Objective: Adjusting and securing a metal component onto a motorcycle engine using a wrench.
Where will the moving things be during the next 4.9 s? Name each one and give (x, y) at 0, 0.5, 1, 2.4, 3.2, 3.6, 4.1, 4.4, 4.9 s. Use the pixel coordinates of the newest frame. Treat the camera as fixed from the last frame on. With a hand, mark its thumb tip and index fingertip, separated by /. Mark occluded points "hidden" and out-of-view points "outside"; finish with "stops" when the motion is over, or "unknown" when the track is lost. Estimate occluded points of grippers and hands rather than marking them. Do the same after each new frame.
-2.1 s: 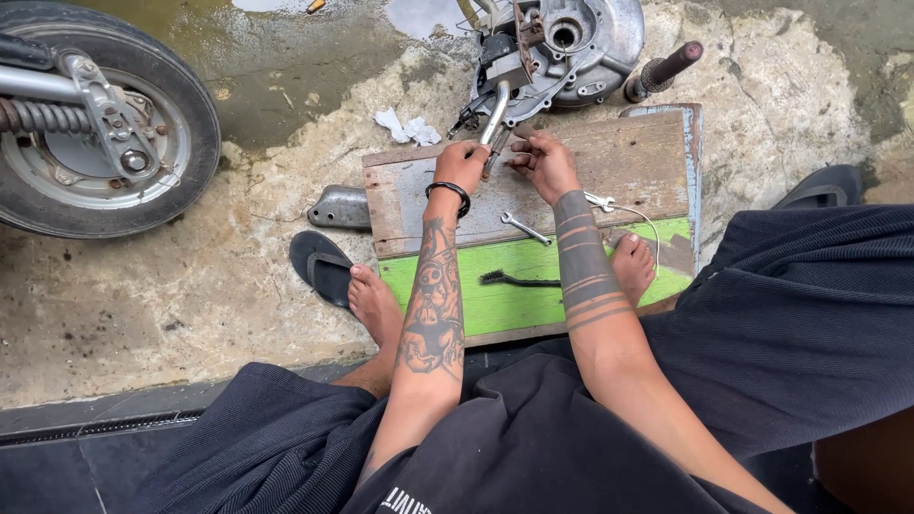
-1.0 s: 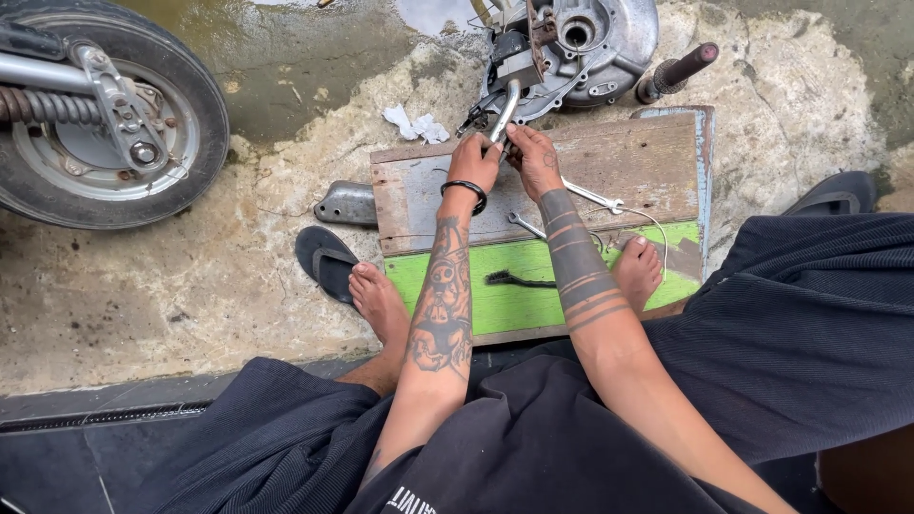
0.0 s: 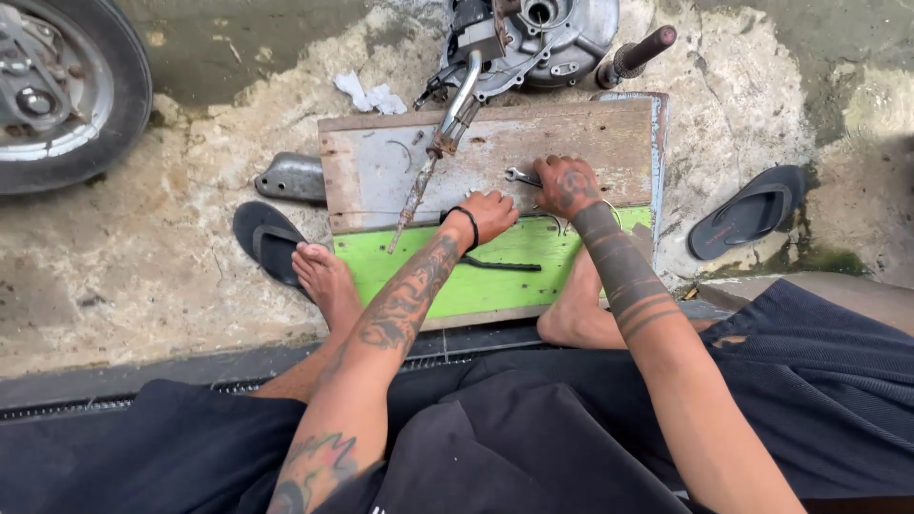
small silver wrench: (491, 204) (513, 190) (428, 108) (490, 194) stops
large double open-ended wrench: (537, 181) (546, 165) (551, 143) (510, 106) (476, 73) (480, 71) (467, 92) (460, 89) (448, 85)
left hand: (501, 218)/(506, 214) (501, 197)/(505, 183) (423, 103)/(428, 95) (459, 146)/(459, 135) (463, 122)/(458, 121) stops
right hand: (541, 195)/(543, 176) (543, 176)/(540, 165) (547, 157)/(548, 149) (506, 118)/(513, 113) (487, 83)/(489, 76) (502, 77)/(500, 89) (504, 103)/(497, 105) (475, 89)/(482, 96) (492, 80)/(492, 88)

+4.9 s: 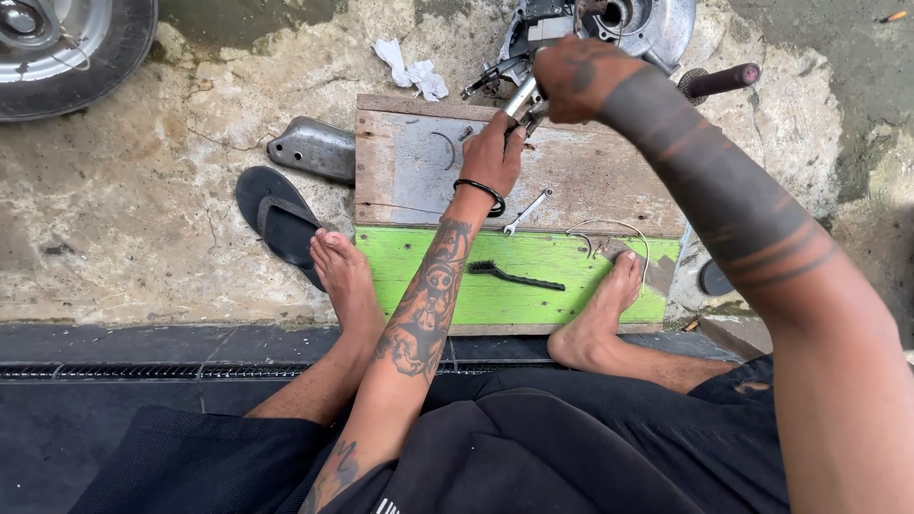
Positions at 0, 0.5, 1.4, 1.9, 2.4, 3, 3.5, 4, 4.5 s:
large double open-ended wrench: (538, 104) (559, 108) (546, 95) (548, 96) (572, 109) (546, 99) (511, 81) (567, 89) (541, 118)
left hand: (519, 130)/(515, 131) (521, 136)/(516, 127) (523, 134)/(522, 124) (523, 131)/(520, 125) (516, 149)/(519, 133) stops
right hand: (568, 98)/(564, 104) (567, 103)/(567, 100) (545, 82)/(557, 79) (543, 78)/(555, 74) (585, 83)/(584, 95) (548, 80)/(553, 86) (497, 68)/(504, 66) (556, 78)/(550, 85) (555, 110)/(564, 113)

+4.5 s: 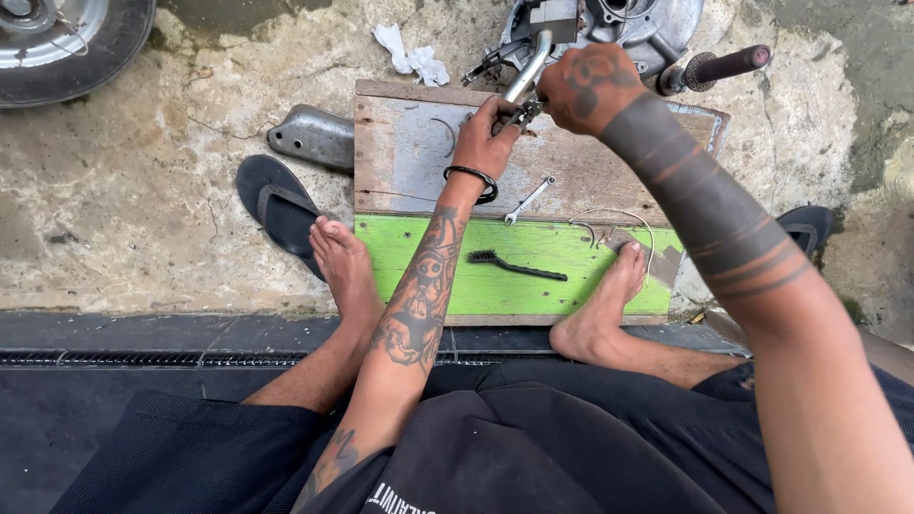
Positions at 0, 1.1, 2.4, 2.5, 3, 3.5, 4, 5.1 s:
large double open-ended wrench: (537, 101) hidden (529, 112) (532, 108) (558, 111) (535, 64) (499, 84) (504, 95)
left hand: (513, 130)/(516, 116) (512, 131)/(513, 120) (515, 131)/(519, 117) (515, 131)/(519, 115) (518, 116)/(529, 91) (505, 110)/(509, 89) (493, 112)/(499, 90) (511, 107)/(512, 106)
right hand: (551, 93)/(560, 97) (505, 84)/(528, 93) (546, 104)/(549, 102) (561, 106)/(554, 101) (574, 108)/(562, 106) (549, 38)/(545, 35) (474, 30)/(477, 24) (471, 48)/(474, 44)

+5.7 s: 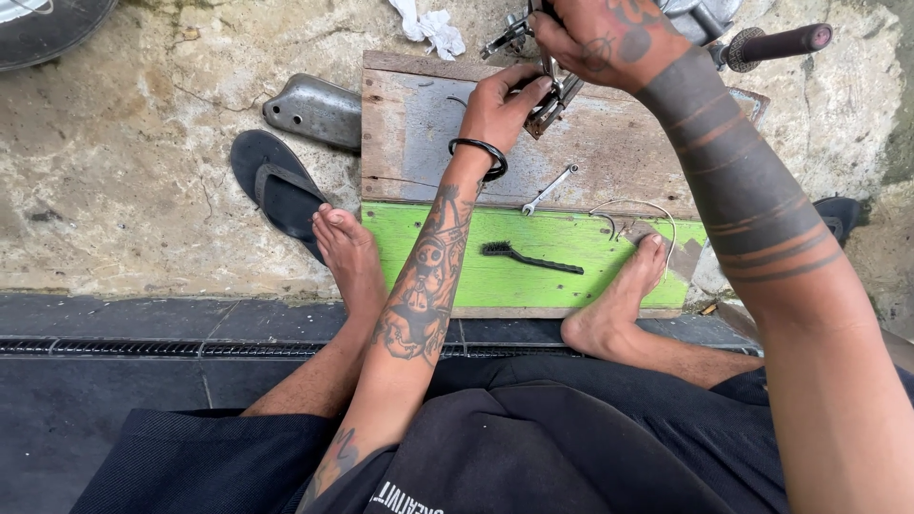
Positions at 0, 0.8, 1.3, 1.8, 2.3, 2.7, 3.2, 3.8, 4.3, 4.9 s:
large double open-ended wrench: (547, 50) (655, 52) (714, 112) (721, 112) (710, 105) (629, 75) (557, 69) (547, 76) (545, 65) (540, 38)
left hand: (546, 85)/(546, 74) (550, 82)/(558, 64) (590, 116)/(600, 79) (601, 122)/(615, 80) (592, 136)/(605, 98) (547, 112)/(532, 86) (537, 98)/(534, 97) (538, 95)/(532, 106) (527, 96)/(531, 98) (527, 99)/(529, 94)
right hand: (540, 18)/(551, 13) (687, 46)/(689, 35) (750, 124)/(759, 100) (770, 121)/(763, 91) (727, 105)/(722, 84) (623, 88)/(626, 94) (579, 45)/(591, 49) (563, 46)/(586, 59) (563, 49)/(576, 55) (531, 14)/outside

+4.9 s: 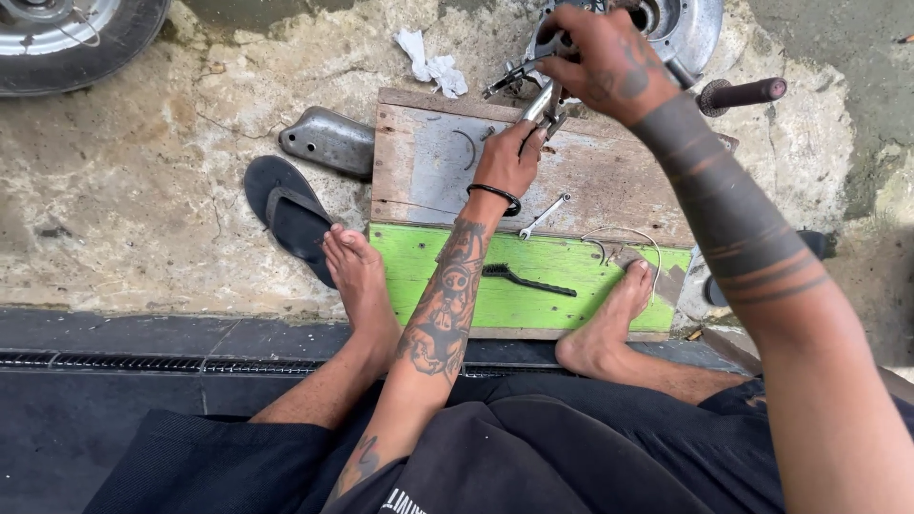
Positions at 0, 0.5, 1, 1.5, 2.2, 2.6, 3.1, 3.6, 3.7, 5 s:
large double open-ended wrench: (556, 83) (527, 70) (514, 69) (510, 71) (474, 43) (469, 46) (572, 73) (607, 177) (612, 188) (581, 208)
left hand: (538, 135)/(539, 131) (538, 140)/(537, 133) (539, 141)/(535, 138) (539, 144)/(536, 141) (540, 144)/(538, 138) (540, 143)/(540, 136) (539, 142)/(539, 143) (534, 133)/(527, 141) (536, 132)/(527, 145) (537, 133)/(529, 136)
right hand: (548, 63)/(546, 37) (501, 35)/(506, 28) (484, 37)/(488, 28) (479, 43)/(484, 34) (470, 53)/(471, 43) (470, 54)/(469, 43) (576, 11)/(577, 14) (631, 136)/(625, 132) (640, 149)/(631, 148) (551, 133)/(538, 115)

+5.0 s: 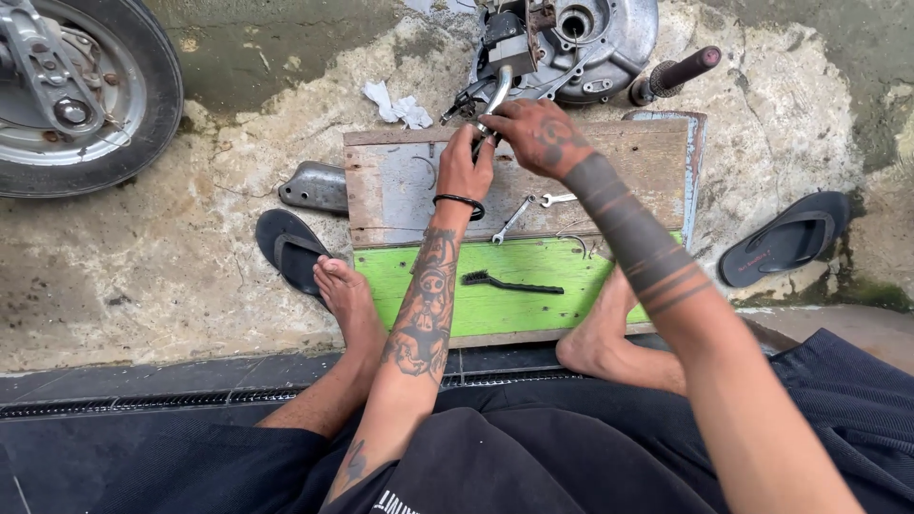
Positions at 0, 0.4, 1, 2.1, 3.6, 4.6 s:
left hand: (489, 137)/(485, 141) (485, 135)/(487, 133) (488, 138)/(484, 141) (481, 148)/(476, 152) (497, 151)/(489, 159) (493, 164)/(482, 173)
right hand: (504, 134)/(489, 121) (501, 118)/(500, 126) (491, 124)/(498, 127) (513, 132)/(500, 124) (498, 133)/(494, 143) (496, 143)/(493, 155)

